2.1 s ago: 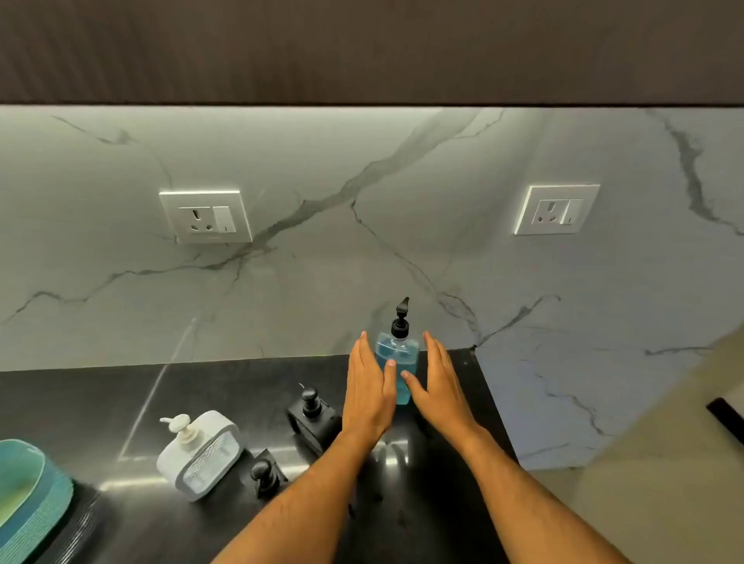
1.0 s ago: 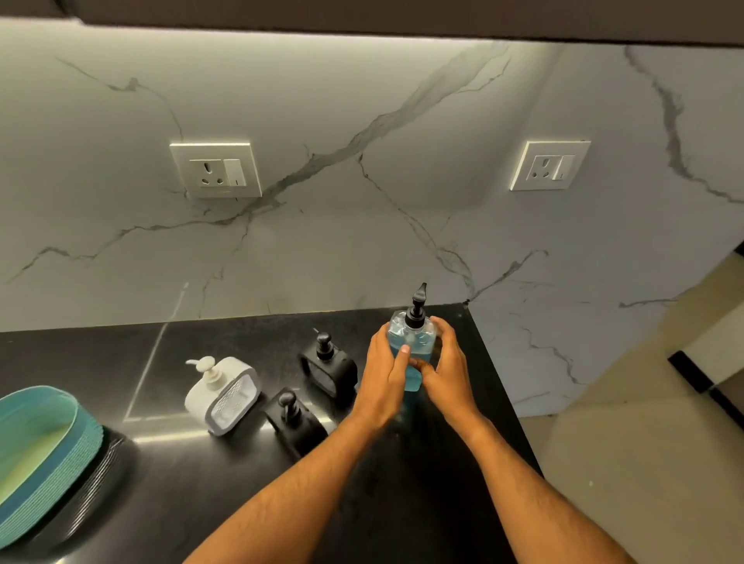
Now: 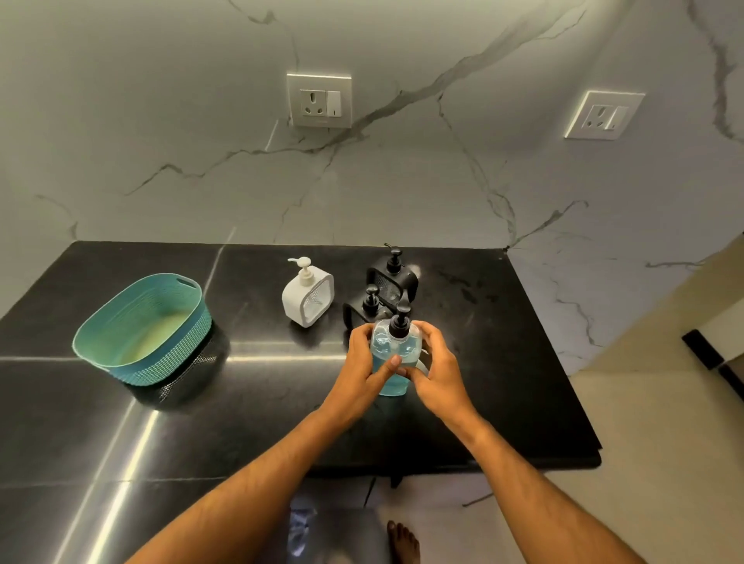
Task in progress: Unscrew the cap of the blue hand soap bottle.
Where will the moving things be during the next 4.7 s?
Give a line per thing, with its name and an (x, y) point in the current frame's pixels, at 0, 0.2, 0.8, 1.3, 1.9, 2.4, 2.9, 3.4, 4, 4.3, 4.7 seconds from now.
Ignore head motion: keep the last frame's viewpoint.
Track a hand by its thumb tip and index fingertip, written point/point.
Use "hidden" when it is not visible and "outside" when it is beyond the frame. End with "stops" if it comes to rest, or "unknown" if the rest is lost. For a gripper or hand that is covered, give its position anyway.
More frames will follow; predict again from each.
clear bottle of blue hand soap: (395, 355) (395, 355) (391, 358) (401, 351) (402, 351) (401, 351) (402, 351) (408, 350) (441, 328) (454, 318) (462, 308)
black pump cap with long tube: (401, 321) (400, 321) (403, 313) (412, 308) (413, 309) (412, 313) (416, 308) (433, 286) (500, 249) (537, 226) (572, 210)
left hand: (401, 357)/(385, 328) (408, 364)/(387, 321) (416, 358)/(397, 316) (427, 352)/(407, 311) (430, 353)/(410, 312) (429, 354)/(409, 315) (429, 363)/(405, 314) (432, 358)/(409, 319) (464, 333)/(442, 297) (478, 323)/(455, 290) (486, 312)/(462, 282)
right hand: (395, 367)/(408, 326) (395, 368)/(408, 322) (387, 326)/(400, 312) (407, 328)/(404, 286) (406, 325)/(404, 281) (390, 324)/(423, 275) (400, 320)/(410, 302) (415, 299)/(424, 283) (477, 256)/(490, 240) (517, 227)/(533, 211) (553, 205)/(571, 195)

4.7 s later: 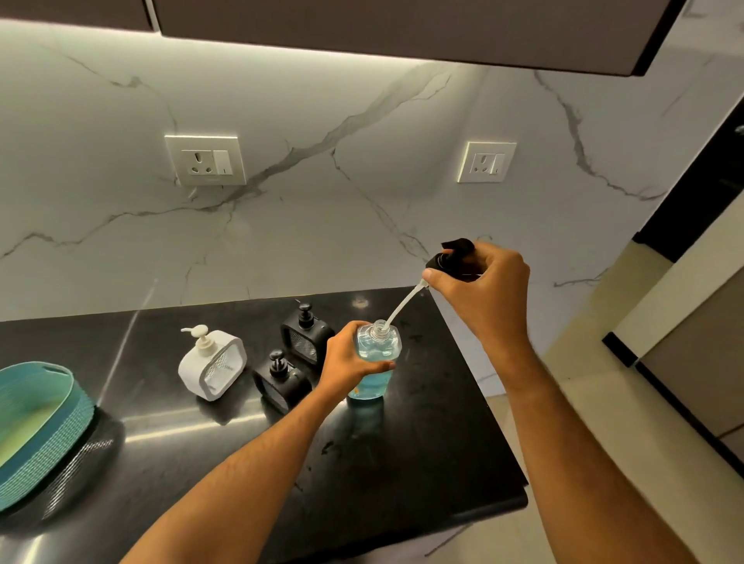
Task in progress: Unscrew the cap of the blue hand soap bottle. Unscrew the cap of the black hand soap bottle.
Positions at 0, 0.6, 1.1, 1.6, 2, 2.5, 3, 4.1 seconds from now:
clear bottle of blue hand soap: (374, 361) (377, 347) (378, 339) (384, 330) stops
black pump cap with long tube: (448, 264) (477, 265) (493, 287) (447, 363) (433, 381) (425, 384) (421, 384) (415, 383)
left hand: (397, 363)/(373, 332) (396, 348)/(375, 320) (394, 338)/(375, 312) (400, 329)/(379, 305) (402, 330)/(381, 304) (404, 332)/(381, 305) (401, 334)/(378, 304) (344, 434)/(309, 389)
right hand: (428, 262)/(444, 250) (460, 263)/(478, 250) (482, 281)/(492, 275) (437, 364)/(446, 355) (421, 385)/(430, 369) (411, 389)/(426, 370) (410, 389)/(427, 370) (339, 393)/(353, 362)

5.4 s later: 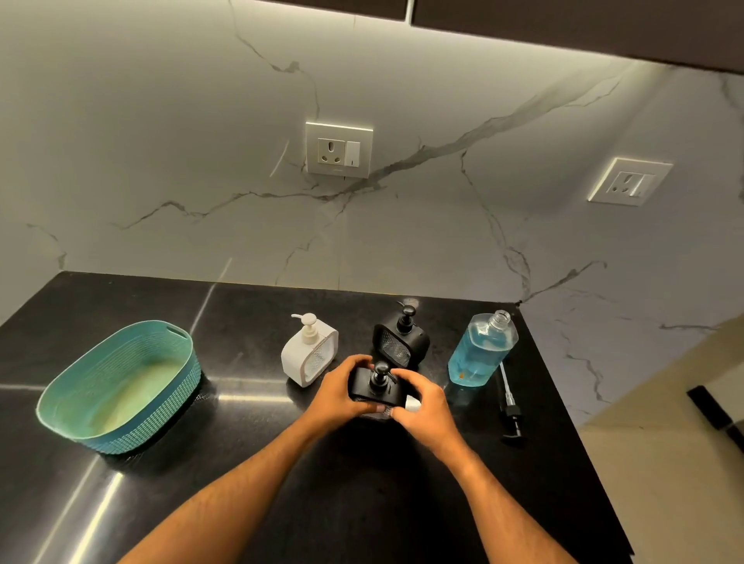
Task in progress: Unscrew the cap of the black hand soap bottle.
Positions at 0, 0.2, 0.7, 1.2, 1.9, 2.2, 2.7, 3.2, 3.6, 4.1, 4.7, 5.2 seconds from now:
black soap dispenser bottle: (378, 392) (377, 395) (374, 405) (372, 406) (370, 406) (371, 407) (387, 408) (391, 406) (385, 400) (374, 407) (378, 418) (378, 418)
black pump cap with short tube: (380, 376) (385, 380) (388, 393) (387, 390) (382, 394) (384, 394) (416, 371) (463, 386) (474, 424) (462, 461) stops
left hand: (386, 411)/(373, 363) (386, 410)/(374, 385) (396, 425)/(380, 400) (396, 422)/(378, 402) (395, 426)/(379, 400) (395, 428)/(381, 395) (396, 423)/(380, 390) (399, 420)/(382, 391) (400, 411)/(374, 398) (395, 414)/(359, 409) (407, 445)/(360, 393) (405, 445)/(367, 391)
right hand: (390, 412)/(389, 373) (373, 398)/(391, 368) (390, 408)/(379, 389) (377, 398)/(382, 352) (383, 401)/(380, 390) (389, 401)/(377, 386) (410, 387)/(398, 367) (450, 395)/(453, 375) (457, 429)/(469, 414) (445, 473)/(457, 448) (441, 474)/(456, 448) (438, 470)/(456, 446)

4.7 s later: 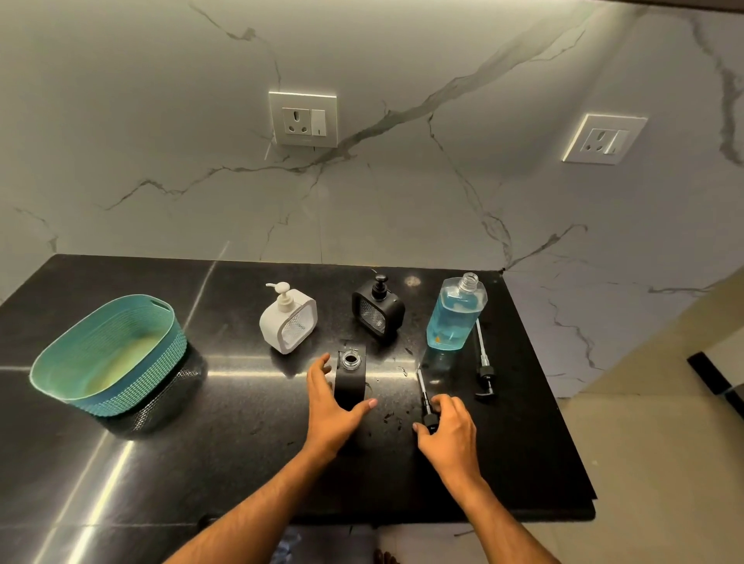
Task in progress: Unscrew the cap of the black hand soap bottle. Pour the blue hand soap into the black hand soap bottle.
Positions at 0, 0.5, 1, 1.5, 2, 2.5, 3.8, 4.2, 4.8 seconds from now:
clear bottle of blue hand soap: (456, 314) (456, 314) (456, 314) (459, 310) (462, 313) (462, 316) (376, 348) (372, 351) (380, 347)
black soap dispenser bottle: (350, 378) (351, 378) (366, 364) (384, 340) (390, 335) (375, 337) (324, 362) stops
left hand: (377, 403)/(334, 356) (376, 403)/(341, 354) (385, 391)/(355, 342) (406, 364)/(371, 317) (411, 353)/(380, 315) (396, 355)/(365, 317) (343, 387)/(304, 331) stops
right hand: (413, 429)/(428, 405) (411, 426)/(428, 404) (454, 361)/(481, 338) (447, 333)/(471, 293) (442, 328)/(464, 299) (440, 327)/(468, 303) (385, 363)/(407, 325) (379, 363)/(396, 325) (383, 359)/(398, 320)

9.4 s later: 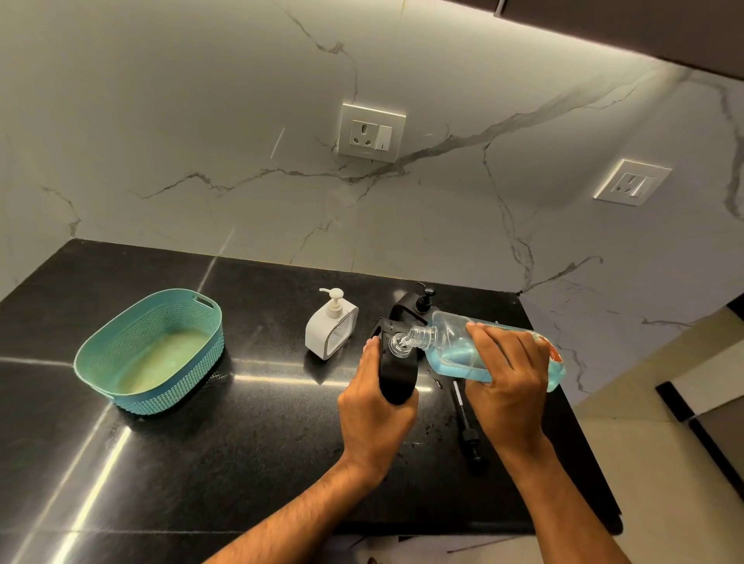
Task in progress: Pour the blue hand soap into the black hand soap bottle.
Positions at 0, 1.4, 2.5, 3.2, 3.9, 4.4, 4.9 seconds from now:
clear bottle of blue hand soap: (484, 350) (483, 349) (483, 349) (485, 347) (486, 349) (460, 347) (471, 340)
left hand: (414, 387)/(374, 336) (413, 386)/(375, 336) (413, 387)/(376, 337) (413, 387)/(376, 337) (416, 385)/(378, 336) (416, 385)/(378, 333) (421, 385)/(399, 338)

